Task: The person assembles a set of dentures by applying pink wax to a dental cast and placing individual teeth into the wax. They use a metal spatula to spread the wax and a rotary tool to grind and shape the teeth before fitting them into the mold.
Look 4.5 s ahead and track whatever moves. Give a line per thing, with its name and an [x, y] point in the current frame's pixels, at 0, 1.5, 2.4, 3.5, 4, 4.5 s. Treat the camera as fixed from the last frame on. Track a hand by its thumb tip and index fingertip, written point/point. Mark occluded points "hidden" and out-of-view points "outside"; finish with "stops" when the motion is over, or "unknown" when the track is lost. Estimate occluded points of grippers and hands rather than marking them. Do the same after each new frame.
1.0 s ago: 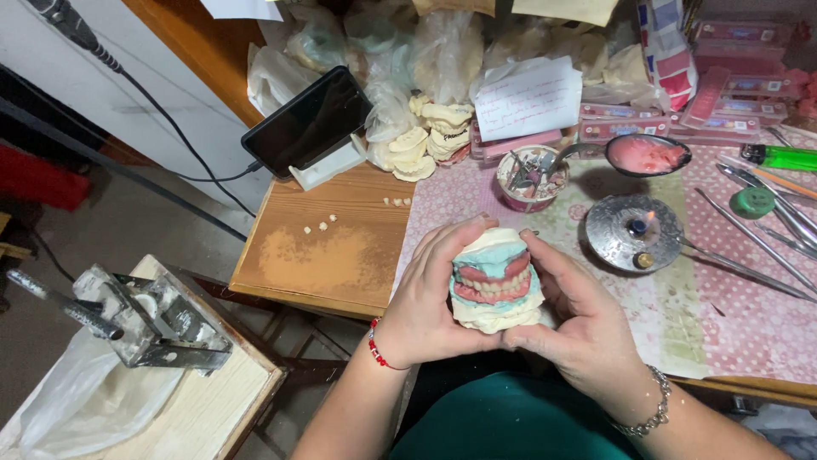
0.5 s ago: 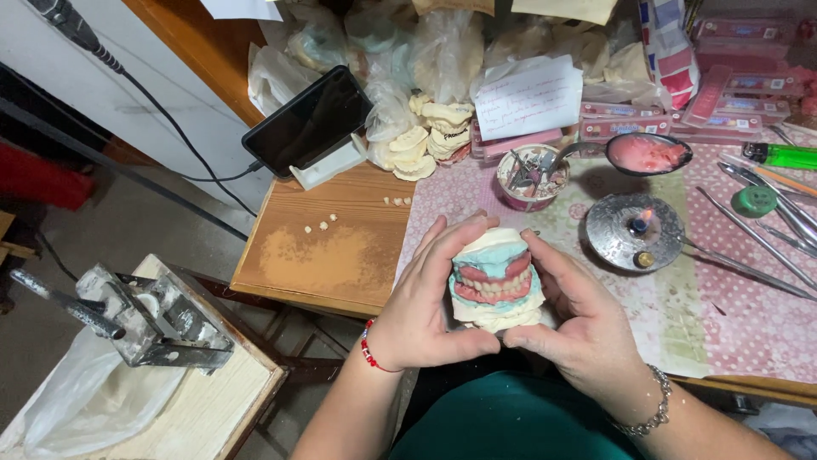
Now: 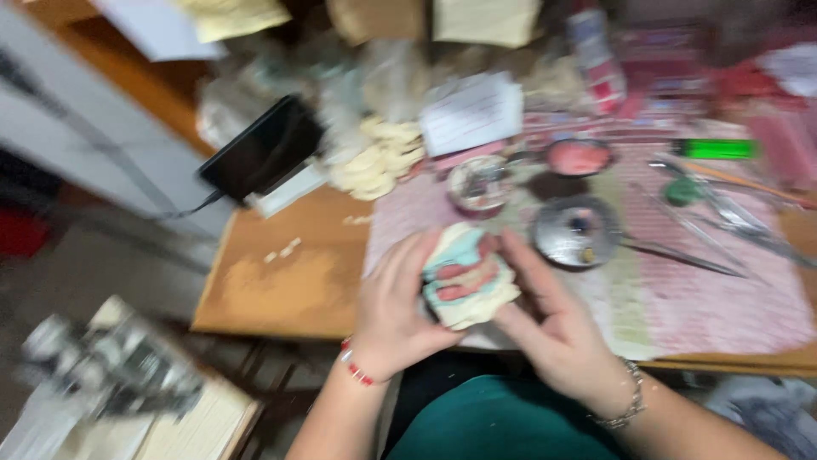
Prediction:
dental cast with pink wax dentures: [467, 277] [489, 263] [483, 277] [480, 267] [472, 284] [473, 271]
left hand: [473, 318]/[435, 235] [480, 304]/[450, 241] [478, 310]/[435, 249] [487, 303]/[430, 239] [475, 332]/[431, 241] [472, 309]/[449, 221]
right hand: [496, 310]/[504, 236] [545, 354]/[563, 289] [559, 355]/[573, 287] unknown

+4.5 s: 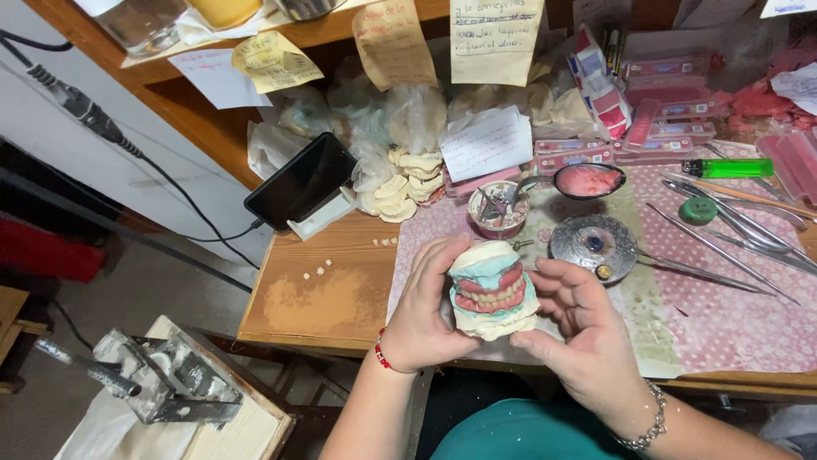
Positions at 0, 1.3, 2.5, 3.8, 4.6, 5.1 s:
dental cast with pink wax dentures: [492, 290] [483, 289] [482, 290] [432, 248] [427, 223] [427, 223]
left hand: [492, 327]/[468, 244] [489, 371]/[458, 235] [493, 359]/[463, 241] [467, 301]/[373, 203] [492, 281]/[482, 238] [509, 224]/[504, 229]
right hand: [517, 343]/[542, 268] [515, 341]/[531, 266] [513, 338]/[529, 271] [498, 343]/[500, 278] [584, 296]/[618, 225] [677, 275]/[668, 262]

